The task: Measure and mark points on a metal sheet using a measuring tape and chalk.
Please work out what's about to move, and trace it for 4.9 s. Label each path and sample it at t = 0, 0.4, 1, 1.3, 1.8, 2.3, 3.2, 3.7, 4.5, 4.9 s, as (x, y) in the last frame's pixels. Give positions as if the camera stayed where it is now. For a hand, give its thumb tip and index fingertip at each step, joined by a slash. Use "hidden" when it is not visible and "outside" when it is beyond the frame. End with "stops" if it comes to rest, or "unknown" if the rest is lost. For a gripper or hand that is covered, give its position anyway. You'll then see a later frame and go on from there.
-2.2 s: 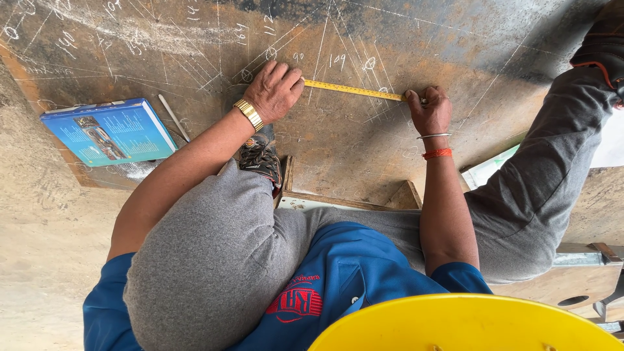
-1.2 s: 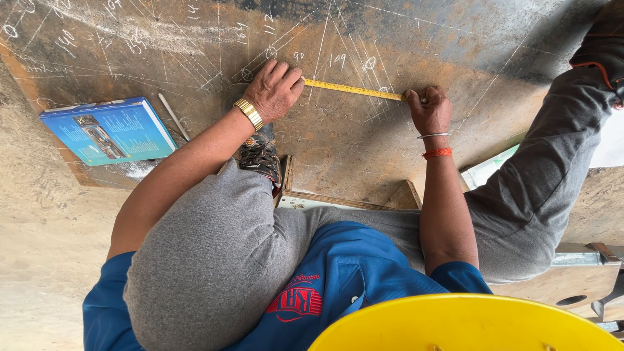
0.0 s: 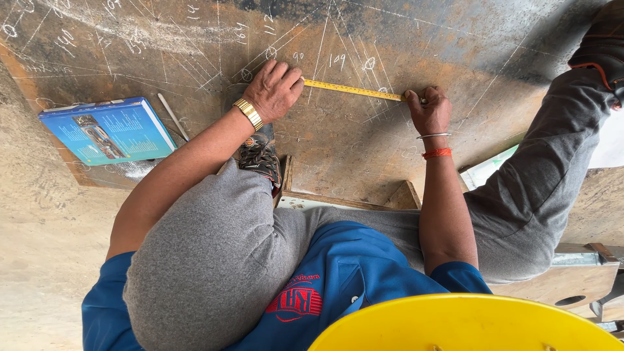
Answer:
right hand: (407, 93)/(419, 101) (407, 93)/(419, 102) (407, 93)/(419, 101) (408, 93)/(419, 101) (408, 93)/(420, 101) (407, 93)/(420, 101) (408, 93)/(421, 101) (408, 93)/(420, 100) (407, 92)/(420, 101) (416, 82)/(426, 87)

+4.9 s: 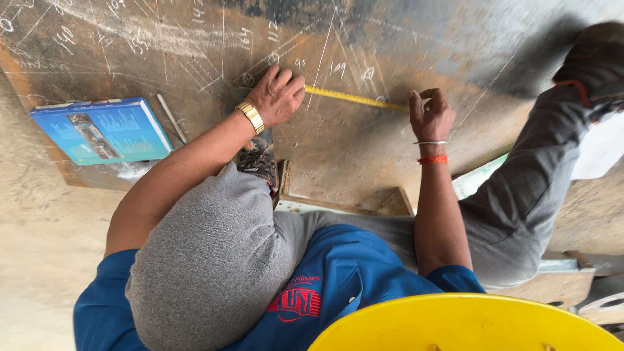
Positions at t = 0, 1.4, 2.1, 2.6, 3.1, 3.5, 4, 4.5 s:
short white chalk piece: (414, 94) outside outside outside outside outside outside outside
left hand: (296, 94)/(295, 89) (293, 108)/(290, 109) stops
right hand: (412, 91)/(422, 96) outside outside outside outside outside outside outside

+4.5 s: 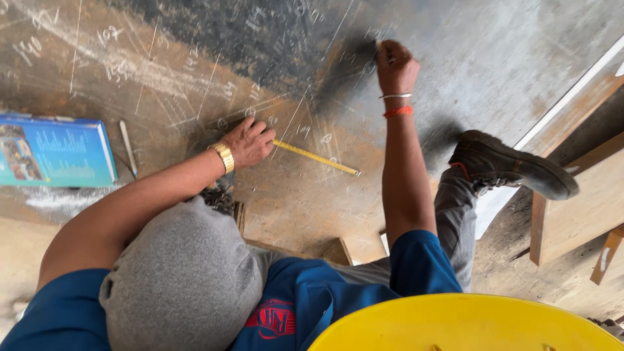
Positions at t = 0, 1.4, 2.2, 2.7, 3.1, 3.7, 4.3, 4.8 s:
yellow measuring tape: (314, 157) (317, 150) (317, 149) (317, 150) (316, 149) (319, 149) (288, 191) (287, 194)
short white chalk piece: (378, 45) (362, 168) (360, 167) (332, 161) (311, 153) (302, 163) (309, 150) (300, 149)
left hand: (262, 147)/(257, 148) (264, 139)/(262, 137) (266, 137)/(261, 137) (263, 137)/(260, 135) (262, 137)/(261, 135) (266, 138)/(261, 136) (257, 164)/(247, 165) (255, 178)/(250, 176)
right hand: (384, 44)/(385, 42) (356, 166)/(360, 159) (357, 163)/(360, 161) (332, 161)/(334, 157) (312, 159)/(315, 152) (304, 168)/(307, 160) (309, 155)/(312, 153) (303, 152)/(304, 151)

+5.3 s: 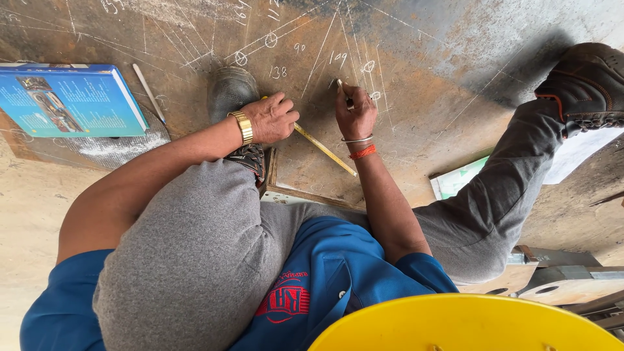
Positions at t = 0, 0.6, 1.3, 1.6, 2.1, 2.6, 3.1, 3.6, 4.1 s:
yellow measuring tape: (319, 145) (320, 145) (319, 143) (322, 145) (367, 107) (407, 83) (420, 118) (418, 8) outside
short white chalk piece: (339, 84) (341, 84) (346, 85) (363, 83) (369, 161) (441, 124) hidden hidden hidden
left hand: (283, 126)/(277, 124) (282, 125)/(275, 124) (281, 124)/(275, 123) (282, 124)/(276, 123) (299, 108)/(296, 109) (286, 57)/(267, 47) (303, 109)/(289, 113) (333, 25)/(332, 20) (336, 71)/(335, 52)
right hand: (340, 89)/(344, 90) (342, 89)/(346, 89) (345, 90)/(348, 94) (363, 88)/(363, 94) (380, 159)/(376, 151) (474, 114)/(442, 98) (502, 114)/(485, 124) (518, 46)/(503, 70) unknown

